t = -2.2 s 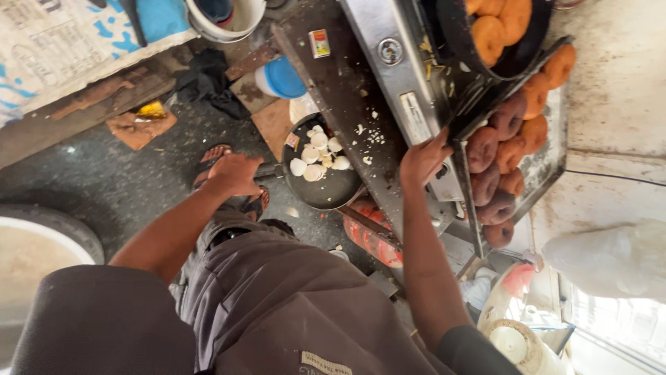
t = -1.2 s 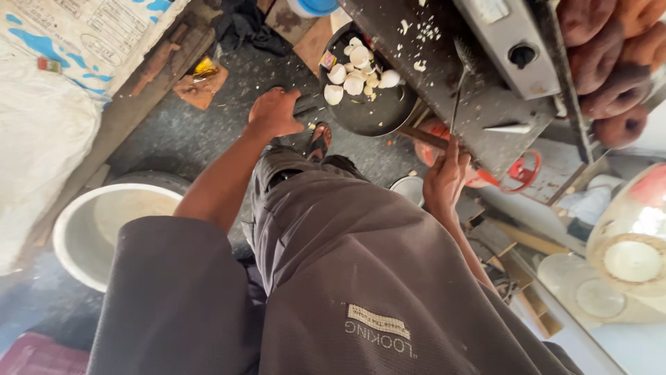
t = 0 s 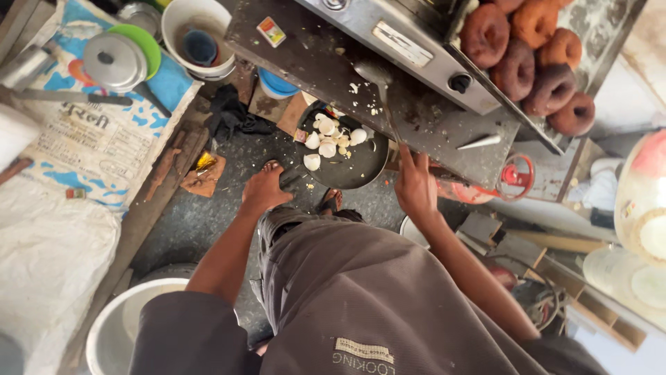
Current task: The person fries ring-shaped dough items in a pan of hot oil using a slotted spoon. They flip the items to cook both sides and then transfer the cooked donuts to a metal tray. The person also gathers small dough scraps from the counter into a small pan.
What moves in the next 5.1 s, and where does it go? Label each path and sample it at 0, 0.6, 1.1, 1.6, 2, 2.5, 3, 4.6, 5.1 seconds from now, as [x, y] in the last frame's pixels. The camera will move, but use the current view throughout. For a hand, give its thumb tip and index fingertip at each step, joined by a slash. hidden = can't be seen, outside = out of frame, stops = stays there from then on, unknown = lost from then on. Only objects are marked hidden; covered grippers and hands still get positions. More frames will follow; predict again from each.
small black frying pan: [343, 145] [346, 150] [348, 162] [344, 158] [298, 148] [144, 194] [27, 190] [60, 153] [60, 153]
metal slotted spoon: [385, 104] [404, 118] [399, 137] [380, 154] [355, 165] [299, 141] [257, 130] [283, 171] [269, 180]
black cloth: [234, 115] [234, 115] [234, 115] [234, 115] [234, 115] [234, 115] [234, 115] [131, 96] [186, 167]
left hand: [290, 197]/[282, 171] [288, 196]/[281, 169] [287, 204]/[284, 178] [294, 211]/[286, 185] [288, 229]/[266, 205] [211, 252]/[184, 259] [111, 219]/[95, 234] [155, 102]/[152, 107] [223, 170]/[214, 167]
right hand: [403, 168]/[404, 145] [419, 188]/[419, 164] [419, 200]/[421, 179] [420, 209]/[420, 192] [414, 188]/[409, 173] [360, 170]/[352, 157] [289, 143]/[292, 130] [302, 160]/[309, 162] [294, 190]/[297, 190]

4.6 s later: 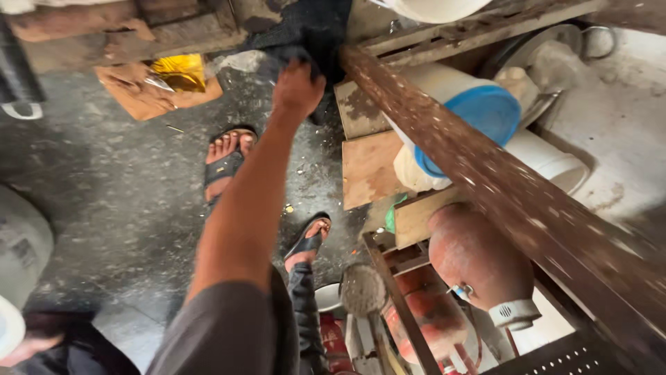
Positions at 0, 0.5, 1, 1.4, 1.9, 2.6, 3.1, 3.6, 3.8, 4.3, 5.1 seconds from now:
metal slotted spoon: [371, 318] outside outside hidden hidden outside outside hidden hidden hidden hidden
black cloth: [304, 42] [343, 362] outside hidden hidden hidden hidden outside outside outside outside
left hand: [322, 82]/[309, 77] outside outside unknown
right hand: [419, 357]/[418, 354] outside outside outside outside outside outside outside outside unknown

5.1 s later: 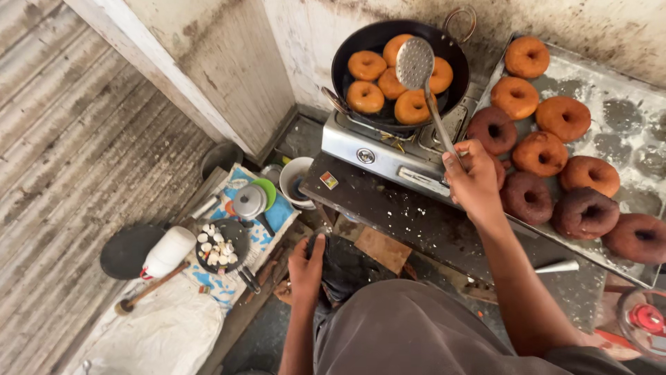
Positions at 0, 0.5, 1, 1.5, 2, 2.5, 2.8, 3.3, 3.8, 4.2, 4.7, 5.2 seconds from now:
metal slotted spoon: [430, 102] [378, 165] [339, 220] [322, 225] [318, 203] [438, 157] [550, 102] [532, 110] [519, 113] [522, 112] [501, 115] [494, 115]
black cloth: [339, 266] [321, 252] [314, 289] [315, 284] [307, 279] [365, 228] [410, 210] [417, 211] [396, 218] [398, 210] [426, 220] [419, 225]
golden fried donut: [439, 75] [439, 75] [439, 75] [439, 75] [439, 75] [439, 75] [459, 75] [495, 76] [488, 71] [504, 65] [524, 65] [524, 65]
left hand: [320, 237]/[320, 251] [320, 235]/[320, 246] [315, 288]/[319, 294] [307, 292]/[313, 300] [292, 279]/[297, 285] [346, 220]/[343, 230] [393, 192]/[388, 201] [409, 186]/[403, 194] [397, 194]/[394, 206] [402, 184]/[398, 194] [423, 184]/[417, 194] [415, 198]/[409, 208]
right hand: [445, 154]/[451, 153] [402, 227]/[412, 224] [374, 245]/[376, 247] [354, 247]/[356, 248] [359, 245]/[364, 246] [491, 225]/[485, 221] [575, 176]/[568, 167] [574, 157]/[571, 144] [559, 155]/[562, 141] [568, 164]/[567, 150] [544, 165]/[536, 158] [530, 165]/[529, 153]

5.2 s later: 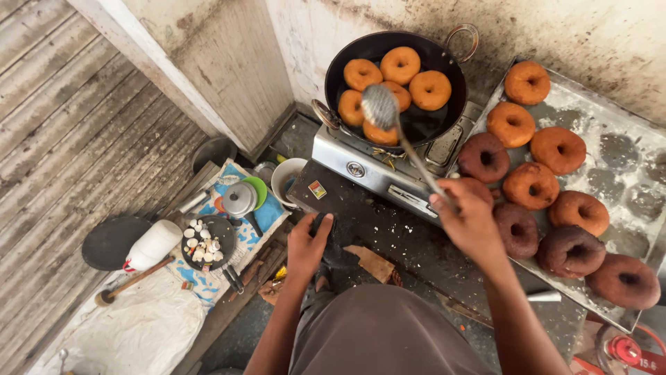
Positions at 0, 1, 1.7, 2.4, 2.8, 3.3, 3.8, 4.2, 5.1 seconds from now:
metal slotted spoon: [404, 141] [455, 114] [433, 120] [437, 78] [416, 75] [373, 86] [396, 79] [379, 82] [393, 82]
black cloth: [331, 245] [323, 249] [307, 244] [316, 245] [319, 243] [320, 242] [318, 244] [320, 239] [317, 245]
golden fried donut: [362, 74] [362, 74] [362, 74] [362, 74] [362, 74] [362, 74] [362, 74] [362, 74] [346, 85]
golden fried donut: [401, 65] [401, 65] [401, 65] [401, 65] [381, 68] [369, 69] [371, 61] [374, 64] [396, 69]
left hand: [328, 217]/[325, 226] [313, 220]/[311, 228] [292, 219]/[297, 228] [301, 220]/[303, 230] [307, 217]/[307, 229] [308, 216]/[309, 225] [308, 218]/[306, 230] stops
right hand: [433, 197]/[437, 183] [471, 178]/[474, 168] [451, 165]/[454, 157] [448, 128]/[454, 118] [430, 117]/[436, 112] [398, 130]/[400, 123] [414, 125]/[419, 112] [406, 128]/[408, 117] [422, 106]/[422, 111]

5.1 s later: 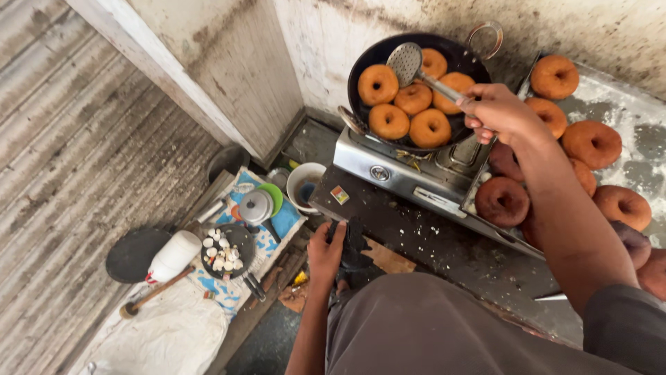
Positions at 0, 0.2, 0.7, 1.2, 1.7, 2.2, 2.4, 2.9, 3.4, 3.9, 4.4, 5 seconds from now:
metal slotted spoon: [427, 79] [428, 91] [417, 108] [422, 108] [425, 105] [425, 102] [424, 104] [425, 120] [427, 135] [435, 141] [445, 123] [463, 121]
black cloth: [352, 248] [354, 247] [384, 211] [381, 213] [378, 216] [374, 223] [376, 221] [366, 239] [358, 230] [351, 230] [354, 232] [371, 242]
golden fried donut: [378, 84] [379, 92] [376, 96] [375, 93] [378, 91] [383, 91] [393, 90] [387, 94] [382, 106] [374, 115] [387, 80] [454, 78]
silver stove knob: [380, 173] [380, 173] [378, 175] [379, 173] [379, 173] [378, 176] [386, 170] [385, 169] [377, 174] [379, 179] [379, 180] [399, 172]
left hand: [342, 224]/[340, 233] [349, 213]/[347, 223] [381, 172]/[376, 178] [383, 172]/[383, 180] [383, 176]/[378, 180] [380, 182]/[376, 182] [383, 187]/[374, 189] [366, 201]/[356, 209] [378, 181]/[374, 184] [383, 184]/[382, 184] [386, 184]/[384, 182] [372, 215]/[364, 217]
right hand: [459, 103]/[457, 108] [460, 115]/[458, 119] [450, 127]/[448, 133] [456, 130]/[450, 135] [460, 130]/[452, 132] [460, 128]/[452, 130] [456, 129]/[449, 134] [471, 148]/[457, 152] [477, 171]/[461, 171] [487, 180]/[468, 180] [492, 176]/[471, 171] [489, 169]/[472, 166]

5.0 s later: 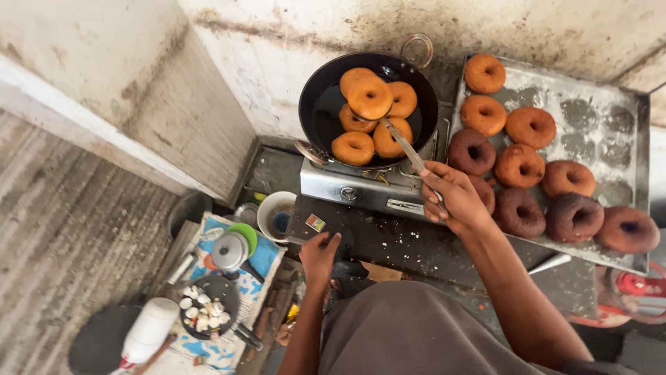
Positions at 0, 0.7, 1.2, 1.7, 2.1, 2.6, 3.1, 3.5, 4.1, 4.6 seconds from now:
metal slotted spoon: [393, 130] [422, 114] [511, 117] [567, 123] [565, 117] [559, 112] [520, 84] [384, 133] [393, 139] [383, 134]
black cloth: [343, 260] [353, 264] [358, 270] [363, 274] [370, 272] [370, 273] [369, 271] [361, 270] [353, 272] [349, 268]
golden fried donut: [369, 97] [418, 62] [523, 57] [568, 84] [550, 87] [534, 85] [543, 89] stops
golden fried donut: [353, 148] [353, 148] [353, 148] [353, 148] [353, 148] [353, 148] [353, 148] [353, 148] [342, 134] [338, 104]
left hand: [337, 234]/[330, 238] [346, 239]/[341, 237] [350, 241]/[344, 239] [357, 240]/[351, 238] [362, 241]/[356, 239] [362, 241]/[358, 239] [364, 234]/[355, 232] [346, 236]/[338, 235] [338, 245]/[334, 245] [334, 243]/[333, 241]
right hand: [427, 169]/[413, 169] [444, 164]/[432, 160] [525, 163]/[515, 161] [578, 147]/[581, 143] [592, 144]/[587, 146] [582, 138]/[583, 137] [545, 140]/[544, 135] [427, 167]/[424, 155] [441, 164]/[431, 163] [436, 171]/[424, 168]

